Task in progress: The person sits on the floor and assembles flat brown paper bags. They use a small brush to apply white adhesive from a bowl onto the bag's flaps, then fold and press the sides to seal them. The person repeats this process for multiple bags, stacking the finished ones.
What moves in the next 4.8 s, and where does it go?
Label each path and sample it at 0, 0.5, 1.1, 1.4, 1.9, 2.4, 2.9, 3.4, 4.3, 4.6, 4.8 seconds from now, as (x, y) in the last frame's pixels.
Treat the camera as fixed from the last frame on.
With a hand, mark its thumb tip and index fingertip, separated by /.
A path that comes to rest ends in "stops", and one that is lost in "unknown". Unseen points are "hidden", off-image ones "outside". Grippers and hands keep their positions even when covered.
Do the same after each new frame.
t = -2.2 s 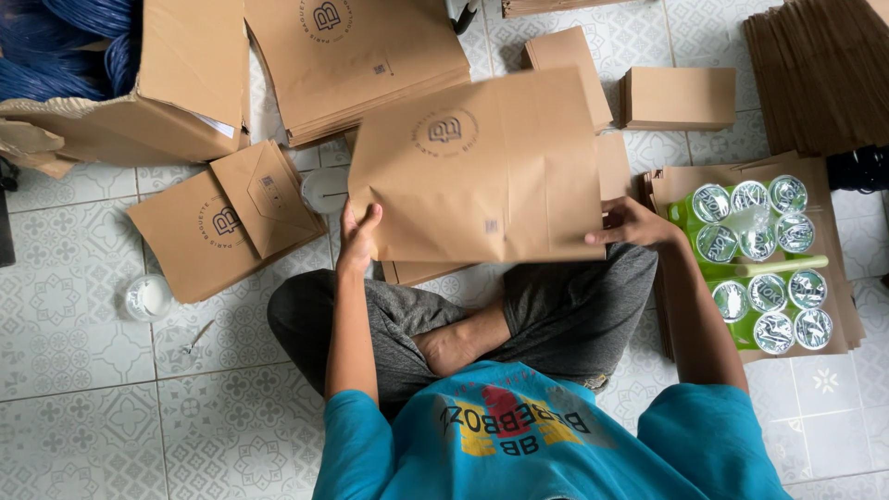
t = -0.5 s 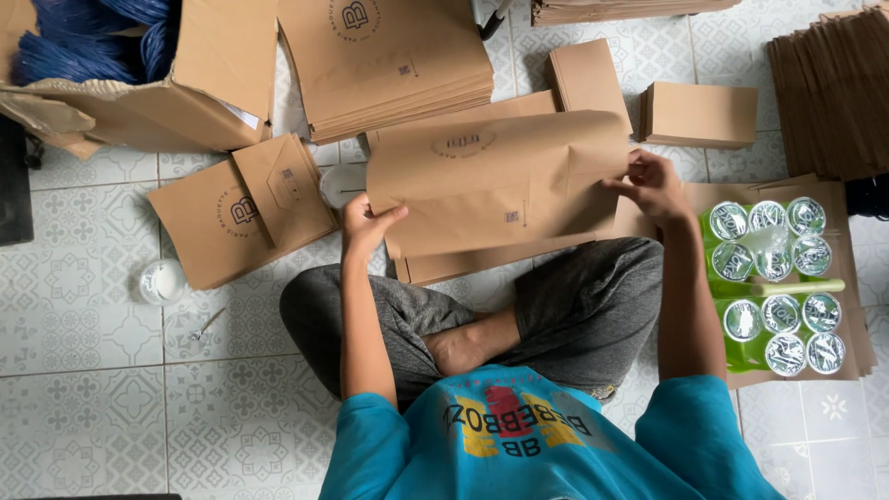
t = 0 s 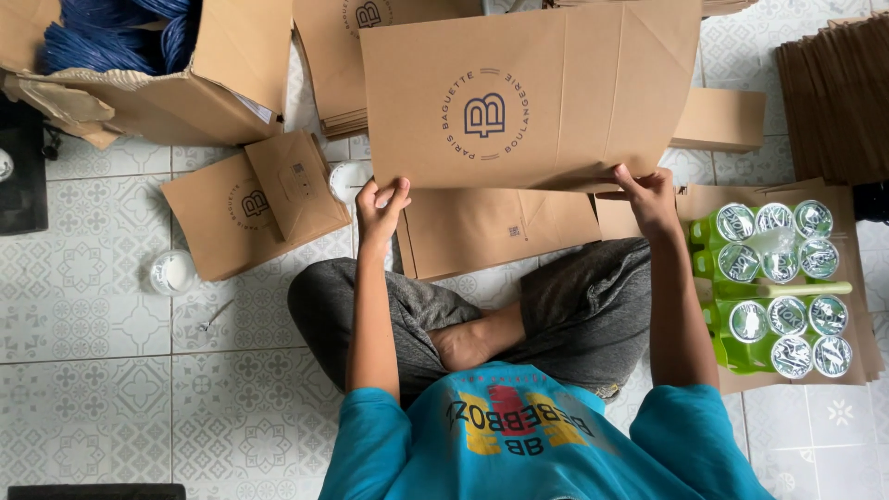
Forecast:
brown paper bag with logo: (528, 94) (509, 128) (489, 162) (492, 163) (495, 167) (513, 213) (465, 224) (484, 225) (474, 225) stops
left hand: (406, 183)/(398, 187) (414, 190)/(407, 192) (426, 212)/(396, 204) (478, 237)/(471, 215) (483, 223)/(485, 215) (485, 223)/(491, 224) (413, 209)/(419, 217) (453, 206)/(457, 211) (495, 209)/(503, 209) stops
right hand: (608, 165)/(605, 162) (588, 174)/(602, 182) (513, 226)/(507, 202) (516, 222)/(513, 210) (510, 216)/(507, 216) (503, 227)/(500, 227) (673, 188)/(668, 197) (524, 204)/(523, 202) (584, 213)/(614, 212) (586, 204)/(644, 206) (576, 204)/(597, 170)

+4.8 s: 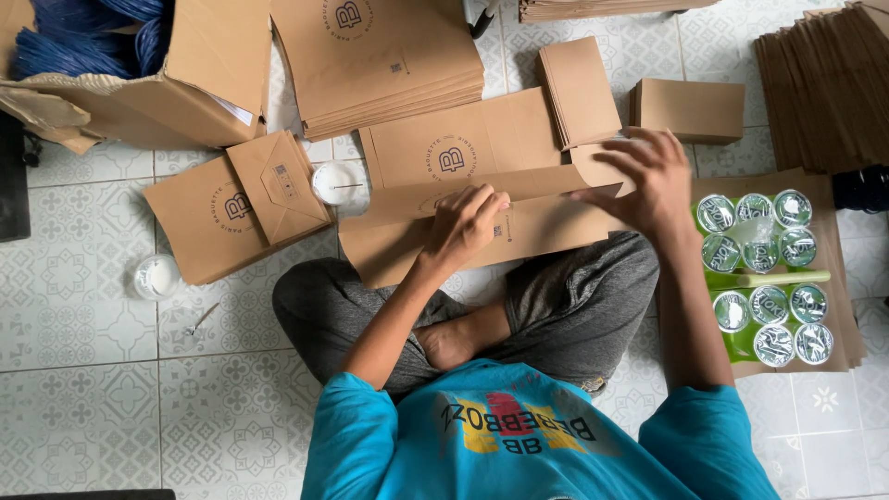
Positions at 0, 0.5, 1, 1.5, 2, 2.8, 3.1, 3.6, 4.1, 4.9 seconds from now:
brown paper bag with logo: (475, 222) (517, 214) (521, 206) (537, 200) (544, 101) (488, 227) (484, 231) (501, 119) (504, 187) (507, 221)
left hand: (499, 201)/(505, 198) (461, 200)/(454, 201) (436, 214)/(423, 219) (404, 172)/(413, 171) (475, 256)/(452, 182) (443, 269)/(419, 263) (441, 275)/(413, 269) (464, 246)/(452, 229) (489, 206)/(489, 202) (487, 203)/(493, 201)
right hand: (573, 194)/(593, 160) (558, 181)/(553, 180) (571, 175)/(572, 176) (589, 159)/(586, 157) (570, 199)/(554, 194) (506, 204)/(506, 183) (540, 181)/(545, 176) (577, 123)/(576, 119) (514, 202)/(518, 202) (561, 186)/(561, 189)

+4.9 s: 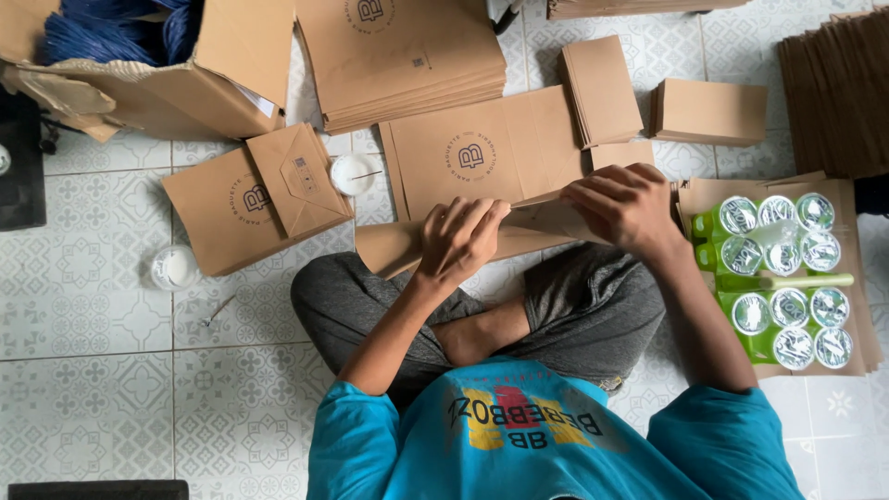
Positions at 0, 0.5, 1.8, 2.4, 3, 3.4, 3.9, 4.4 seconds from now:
brown paper bag with logo: (514, 226) (526, 222) (511, 202) (531, 159) (511, 143) (495, 176) (494, 177) (488, 151)
left hand: (495, 208)/(501, 206) (501, 196)/(504, 209) (373, 183)/(383, 191) (370, 205)/(354, 171) (440, 192)/(423, 183) (454, 211)/(461, 199) (461, 202)/(455, 193) (427, 185)/(418, 180)
right hand: (569, 193)/(569, 196) (640, 197)/(663, 188) (576, 178)/(572, 181) (663, 133)/(658, 134) (644, 138)/(638, 141) (628, 154)/(633, 134) (572, 169)/(575, 160) (567, 172)/(569, 162)

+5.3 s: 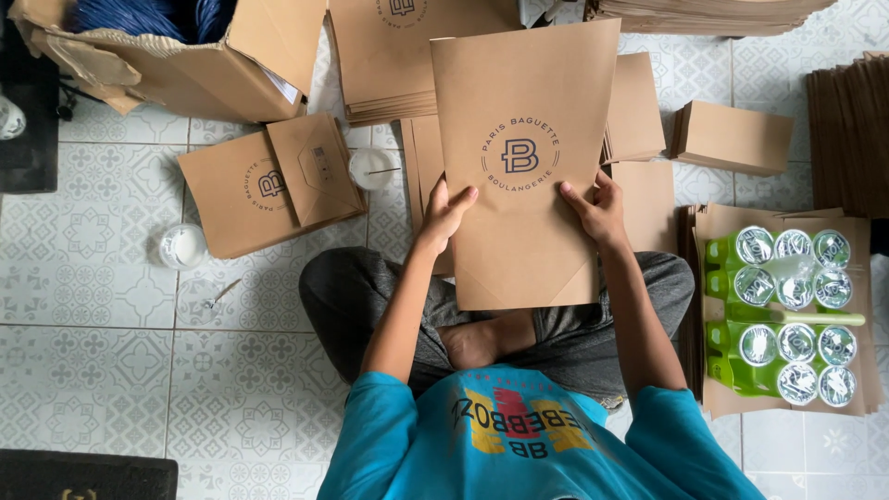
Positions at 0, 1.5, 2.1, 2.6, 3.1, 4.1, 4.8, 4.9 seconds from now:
brown paper bag with logo: (524, 167) (518, 206) (518, 225) (514, 230) (507, 232) (502, 219) (509, 184) (507, 175)
left hand: (481, 185)/(470, 172) (462, 212)/(455, 209) (467, 243)/(469, 197) (466, 249)/(464, 197) (460, 249)/(460, 199) (453, 235)/(454, 185) (455, 199)/(462, 171) (457, 196)/(461, 174)
right hand: (559, 182)/(571, 173) (465, 210)/(455, 180) (471, 203)/(477, 176) (468, 190)/(475, 159) (460, 195)/(467, 164) (494, 162)/(517, 133) (476, 200)/(478, 169) (475, 192)/(476, 164)

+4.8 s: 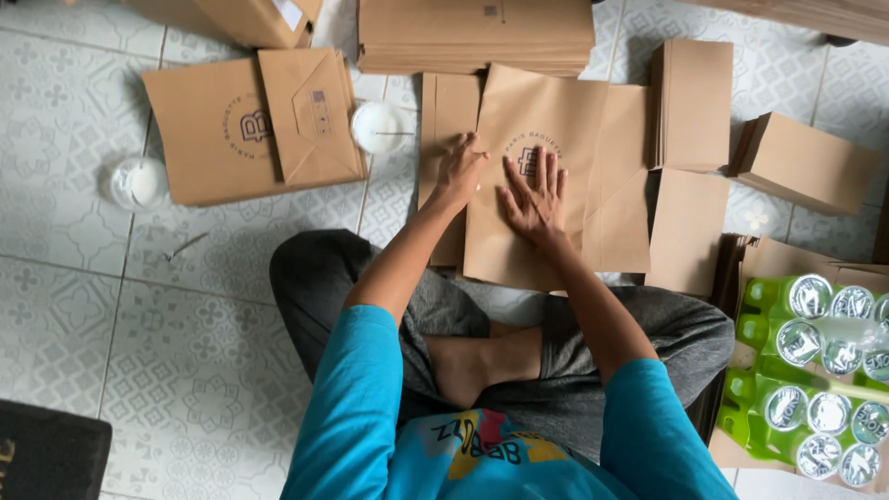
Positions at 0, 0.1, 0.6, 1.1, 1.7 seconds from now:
brown paper bag with logo: (533, 178) (533, 168) (535, 167) (541, 180) (565, 139)
left hand: (474, 182)/(486, 154) (476, 180)/(484, 158) (478, 174)/(488, 151) (487, 197)/(474, 174) (497, 160)/(475, 132)
right hand: (499, 191)/(506, 158) (498, 182)/(504, 152) (472, 208)/(486, 174) (567, 206)/(602, 179) (605, 179)/(652, 148)

